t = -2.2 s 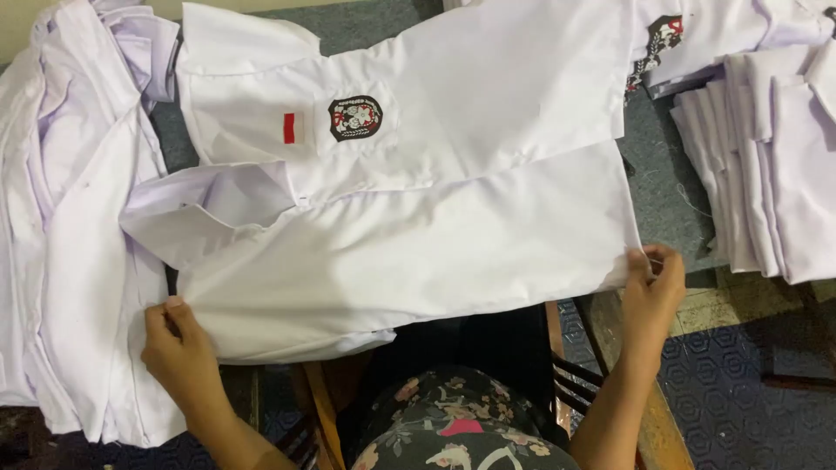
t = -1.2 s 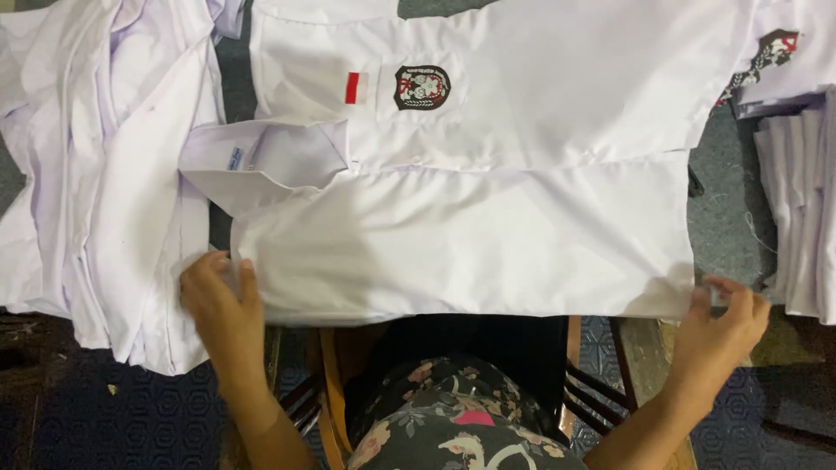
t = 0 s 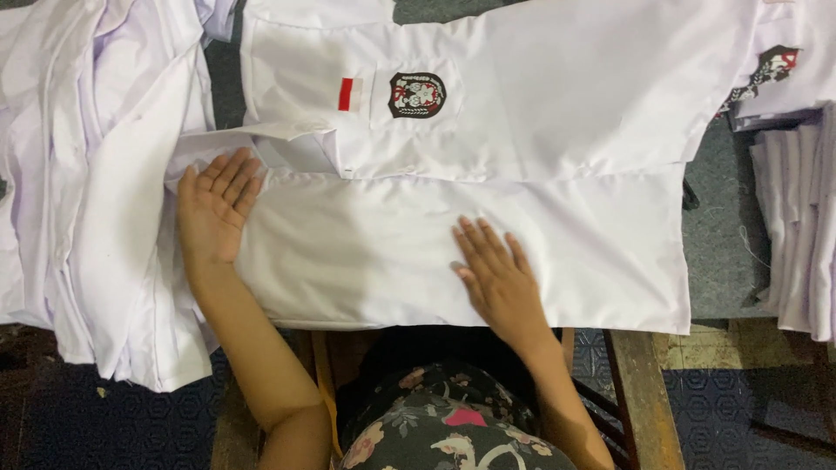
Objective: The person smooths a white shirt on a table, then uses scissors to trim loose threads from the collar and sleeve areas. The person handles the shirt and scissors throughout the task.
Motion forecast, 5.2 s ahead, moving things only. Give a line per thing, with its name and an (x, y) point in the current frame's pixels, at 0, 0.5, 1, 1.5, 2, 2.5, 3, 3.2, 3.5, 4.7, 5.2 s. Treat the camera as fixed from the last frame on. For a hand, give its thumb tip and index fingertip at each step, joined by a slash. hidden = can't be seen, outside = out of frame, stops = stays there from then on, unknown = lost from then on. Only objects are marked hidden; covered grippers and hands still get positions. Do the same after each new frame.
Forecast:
white short-sleeved shirt with badge: (455, 176) (455, 176) (455, 176) (455, 176) (438, 179) (436, 179) (442, 180) (443, 181) (445, 180) stops
left hand: (190, 165)/(227, 159) (194, 172)/(226, 156) (200, 174)/(225, 158) (199, 176)/(224, 159) (200, 175)/(224, 161) (203, 176)/(225, 161) (208, 175)/(230, 161) (214, 172)/(230, 159) stops
right hand: (454, 270)/(452, 228) (605, 243)/(641, 210) (546, 223)/(544, 227) (717, 287)/(741, 264) (673, 305)/(687, 312) (691, 261)/(689, 256) (678, 194)/(681, 210) (677, 191)/(691, 190) (674, 171)/(685, 166) (495, 231)/(505, 193) (627, 215)/(656, 187)

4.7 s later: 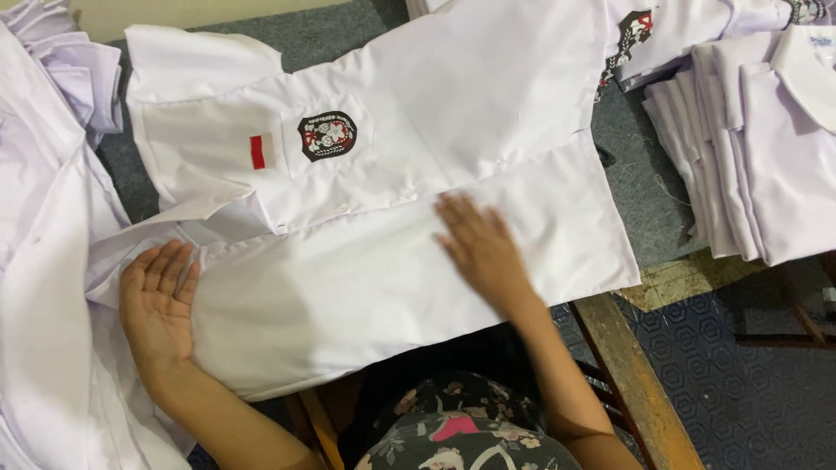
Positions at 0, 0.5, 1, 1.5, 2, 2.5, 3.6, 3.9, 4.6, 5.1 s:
white short-sleeved shirt with badge: (381, 204) (381, 204) (381, 204) (381, 204) (381, 204) (381, 204) (386, 199) (389, 201) (397, 193) (402, 194)
left hand: (136, 268)/(155, 254) (139, 267)/(157, 253) (148, 268)/(160, 254) (153, 268)/(163, 252) (128, 269)/(138, 242) (168, 205)/(216, 218) (180, 162)/(145, 165) (166, 166)/(153, 188) (160, 173)/(155, 191) (163, 80)/(161, 92)
right hand: (438, 241)/(438, 202) (552, 193)/(571, 159) (357, 352)/(341, 321) (536, 266)/(544, 225) (564, 259)/(561, 228) (438, 284)/(427, 267) (618, 59)/(620, 42) outside outside outside

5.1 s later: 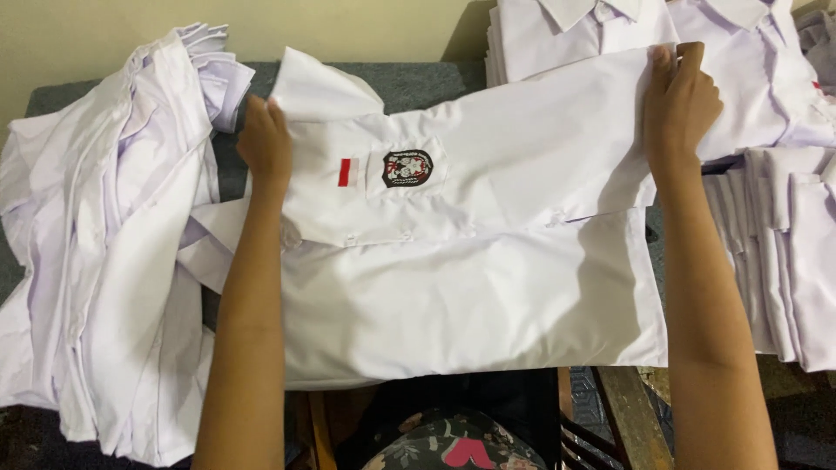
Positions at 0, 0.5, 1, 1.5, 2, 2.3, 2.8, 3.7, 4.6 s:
left hand: (273, 103)/(268, 113) (254, 101)/(254, 112) (270, 109)/(260, 91) (436, 168)/(430, 128) (436, 170)/(431, 129) (436, 170)/(431, 131) (436, 170)/(432, 133) (433, 173)/(431, 135) (383, 137)/(387, 117)
right hand: (664, 49)/(677, 62) (668, 57)/(672, 69) (685, 75)/(682, 68) (462, 185)/(465, 152) (609, 152)/(645, 117) (597, 177)/(612, 179) (581, 179)/(590, 183) (644, 185)/(665, 195) (670, 85)/(673, 76)

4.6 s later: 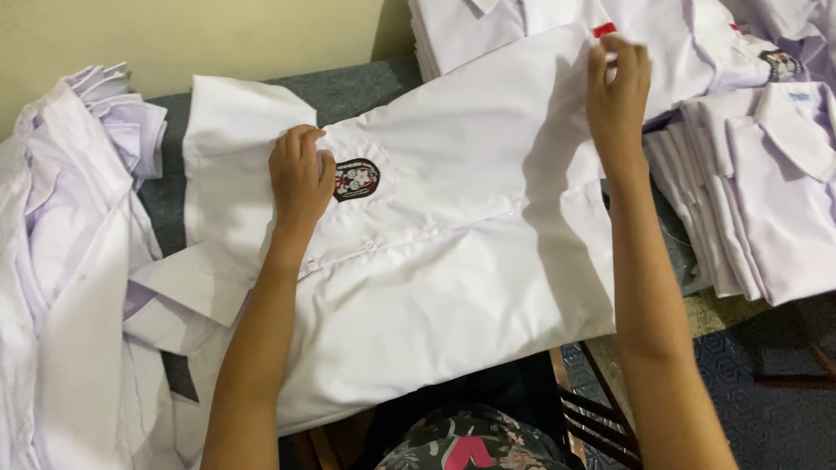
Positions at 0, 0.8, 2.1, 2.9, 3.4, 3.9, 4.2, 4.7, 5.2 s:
left hand: (323, 152)/(323, 131) (327, 154)/(310, 115) (261, 225)/(228, 202) (288, 215)/(252, 190) (343, 200)/(332, 168) (343, 202)/(333, 169) (343, 203)/(331, 169) (347, 206)/(339, 170) (372, 224)/(371, 186)
right hand: (599, 52)/(600, 42) (577, 31)/(583, 17) (379, 243)/(372, 207) (380, 242)/(369, 227) (371, 234)/(376, 229) (520, 174)/(520, 179) (649, 175)/(654, 188) (627, 201)/(624, 191) (525, 228)/(520, 217)

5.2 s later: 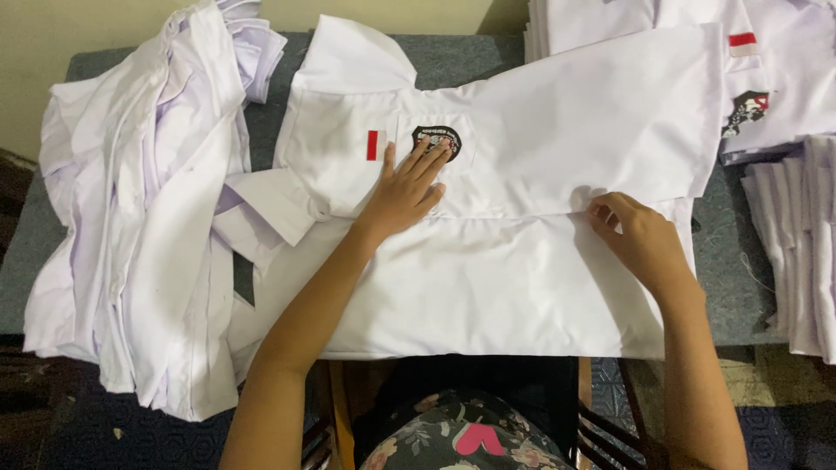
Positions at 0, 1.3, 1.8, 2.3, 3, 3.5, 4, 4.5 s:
left hand: (442, 187)/(450, 150) (320, 271)/(314, 236) (300, 282)/(272, 245) (347, 333)/(336, 288) (467, 288)/(482, 251) (539, 267)/(559, 234) (436, 249)/(448, 209) (353, 239)/(346, 200)
right hand: (595, 225)/(592, 214) (557, 273)/(547, 231) (619, 273)/(605, 253) (411, 340)/(395, 302) (602, 312)/(597, 269) (688, 297)/(696, 263) (704, 238)/(699, 267) (692, 239)/(697, 249)

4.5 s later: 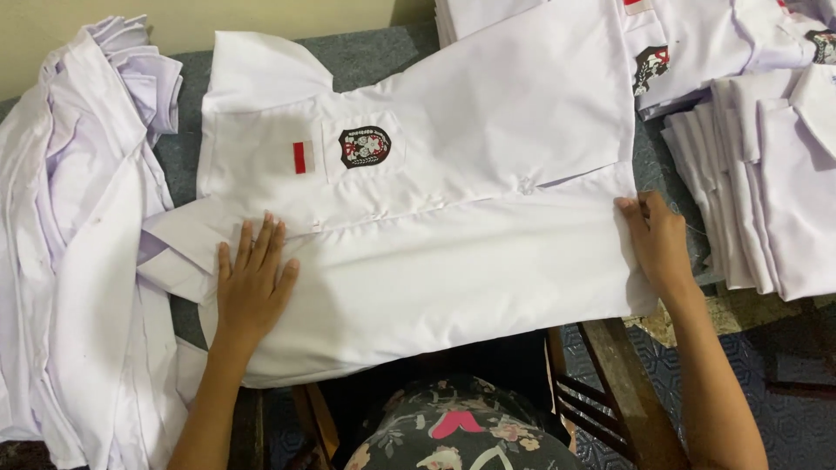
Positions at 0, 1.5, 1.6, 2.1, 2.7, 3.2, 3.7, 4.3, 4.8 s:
pink and black thread scissors: hidden hidden hidden hidden hidden hidden hidden (628, 173) (652, 158)
left hand: (293, 262)/(279, 223) (402, 250)/(417, 224) (401, 249)/(417, 222) (397, 242)/(406, 212) (395, 243)/(406, 219) (453, 236)/(472, 214) (608, 166)/(643, 133) (596, 158)/(602, 155) (608, 141)/(611, 144)
right hand: (622, 201)/(630, 208) (638, 138)/(640, 143) (634, 137)/(637, 140) (621, 150)/(642, 140) (639, 148)/(636, 143) (616, 159)/(620, 150) (632, 155)/(629, 154) (617, 176)/(622, 167) (659, 174)/(672, 161)

